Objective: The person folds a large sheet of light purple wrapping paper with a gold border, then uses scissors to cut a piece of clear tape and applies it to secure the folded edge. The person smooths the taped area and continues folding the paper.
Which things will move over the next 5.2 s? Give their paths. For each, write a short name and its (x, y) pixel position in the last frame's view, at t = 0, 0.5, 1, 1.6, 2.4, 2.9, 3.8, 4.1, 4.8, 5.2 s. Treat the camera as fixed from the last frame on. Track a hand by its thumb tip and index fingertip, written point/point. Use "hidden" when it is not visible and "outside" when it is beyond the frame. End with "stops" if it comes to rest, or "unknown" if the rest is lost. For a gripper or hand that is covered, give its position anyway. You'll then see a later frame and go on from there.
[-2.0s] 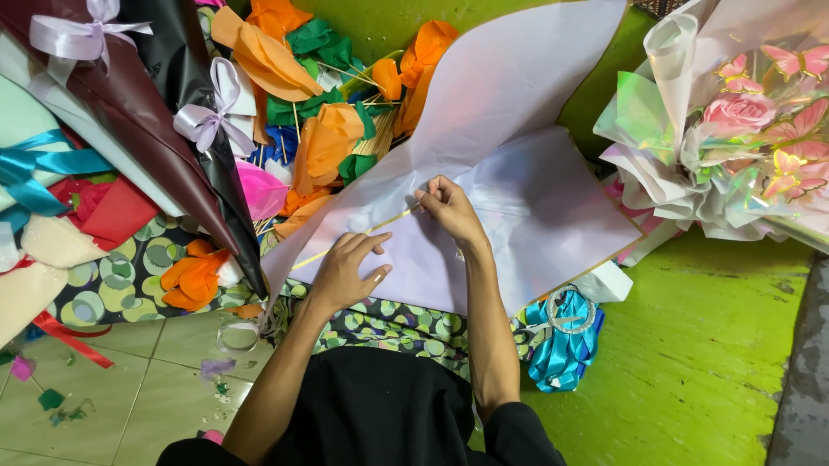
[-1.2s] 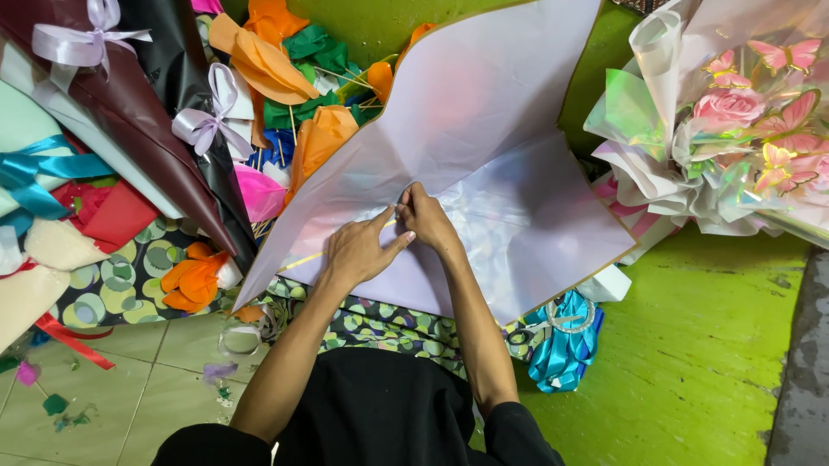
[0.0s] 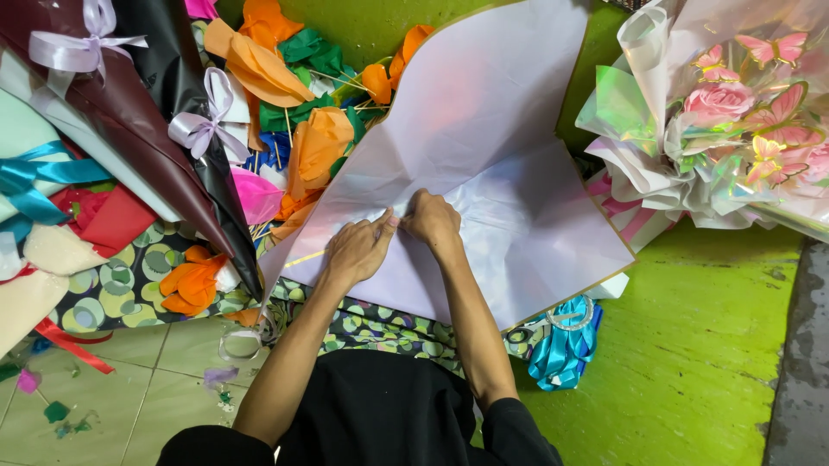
left hand: (394, 218)/(390, 217) (370, 199)/(393, 227) (373, 205)/(383, 209) (378, 227)/(379, 218) (358, 232)/(356, 216) (347, 238)/(346, 227) (336, 242)/(332, 235) (336, 242)/(329, 230) (380, 268)/(375, 232) (365, 263)/(350, 230)
right hand: (405, 224)/(415, 213) (403, 220)/(407, 211) (374, 229)/(377, 225) (402, 225)/(399, 226) (378, 240)/(376, 241) (364, 242)/(367, 247) (351, 247)/(361, 252) (353, 246)/(367, 256) (385, 290)/(392, 260) (428, 290)/(440, 257)

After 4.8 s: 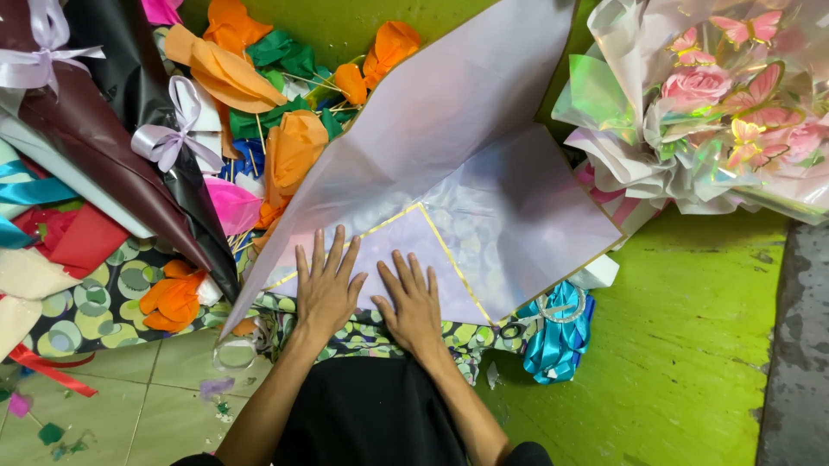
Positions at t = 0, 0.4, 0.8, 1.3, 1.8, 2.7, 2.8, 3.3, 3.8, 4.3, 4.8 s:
light purple wrapping paper with gold border: (427, 185) (430, 185) (433, 185) (423, 185) (425, 189) (434, 207) (438, 208) (441, 201) (435, 210) (435, 210) (428, 207)
left hand: (366, 272)/(358, 237) (351, 268)/(333, 235) (315, 268)/(322, 258) (218, 234)/(160, 212) (232, 221)/(186, 182) (275, 240)/(286, 209) (298, 242)/(331, 245) (273, 272)/(275, 232) (268, 267)/(270, 223) (432, 264)/(449, 249) (424, 267)/(433, 249)
right hand: (372, 295)/(378, 264) (417, 292)/(427, 257) (481, 280)/(488, 269) (465, 284)/(484, 261) (350, 324)/(361, 295) (442, 323)/(426, 325) (443, 326)/(427, 327) (477, 324)/(473, 325) (470, 314)/(470, 317) (468, 327)/(479, 331) (460, 311)/(463, 326)

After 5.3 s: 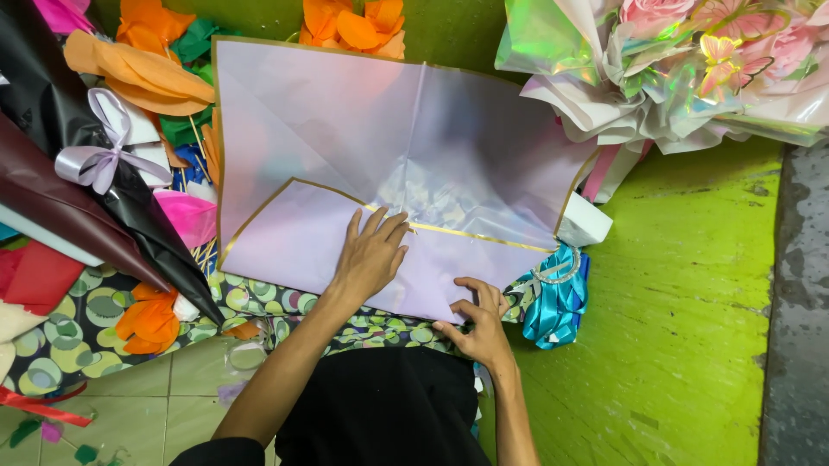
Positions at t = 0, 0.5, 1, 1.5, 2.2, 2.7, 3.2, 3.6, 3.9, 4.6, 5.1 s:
left hand: (405, 247)/(406, 226) (406, 246)/(401, 219) (398, 243)/(393, 214) (380, 238)/(371, 207) (345, 256)/(331, 217) (336, 259)/(324, 223) (310, 288)/(293, 243) (309, 303)/(293, 259) (336, 263)/(325, 234) (423, 261)/(424, 223) (401, 236)/(396, 199)
right hand: (434, 323)/(450, 317) (452, 307)/(463, 318) (453, 303)/(471, 306) (458, 299)/(472, 298) (464, 292)/(460, 280) (428, 278)/(431, 257) (427, 281)/(436, 255) stops

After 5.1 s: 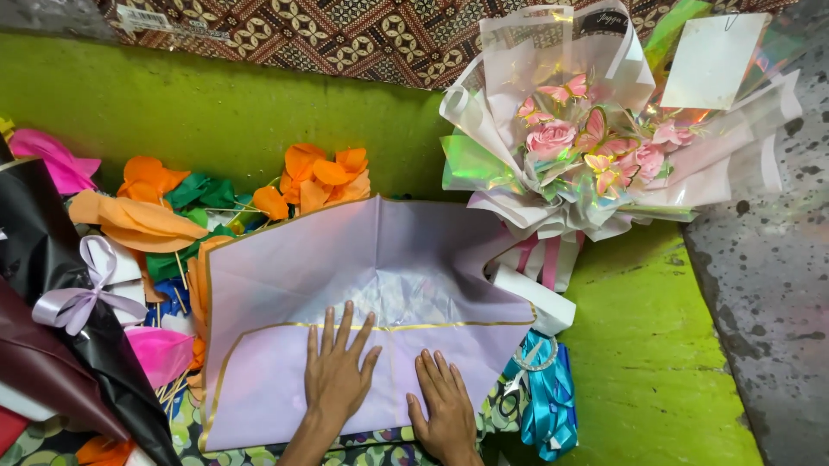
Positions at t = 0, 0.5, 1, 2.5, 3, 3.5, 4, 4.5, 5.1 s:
roll of tape: (534, 349) (534, 349) (534, 349) (534, 349) (534, 349) (534, 349) (538, 357) (612, 354) (387, 284)
left hand: (379, 349)/(372, 312) (326, 355)/(323, 317) (286, 357)/(295, 341) (401, 356)/(403, 315) (424, 381)/(415, 335) (390, 367)/(388, 326) (388, 367)/(387, 326) (389, 367)/(387, 326) (374, 360)/(371, 323)
right hand: (410, 395)/(417, 358) (410, 396)/(418, 358) (412, 395)/(418, 358) (412, 394)/(420, 359) (413, 395)/(420, 358) (458, 389)/(456, 375) (517, 367)/(525, 366) (621, 378)/(628, 359) (404, 303)/(373, 298)

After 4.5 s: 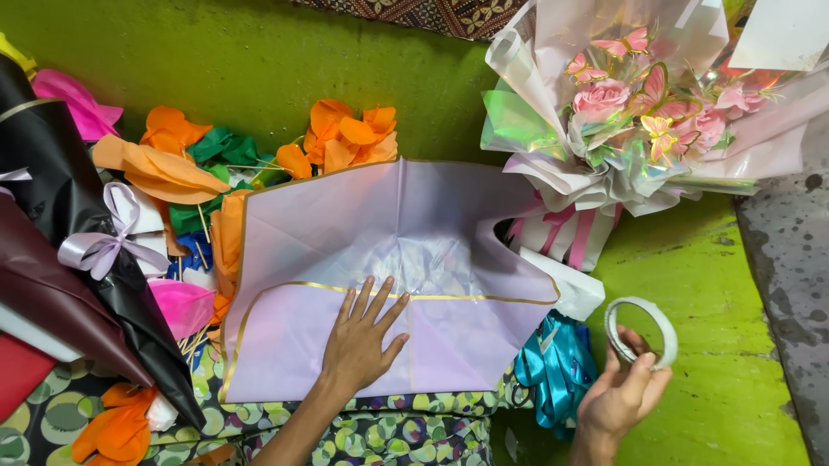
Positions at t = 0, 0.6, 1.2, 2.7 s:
roll of tape: (641, 334) (410, 251) (384, 253) (401, 280)
left hand: (408, 334)/(409, 292) (394, 326)/(392, 289) (385, 256)/(396, 252) (388, 293)/(386, 318)
right hand: (651, 358)/(659, 340) (428, 269)/(395, 264) (375, 262)/(369, 266) (407, 261)/(412, 282)

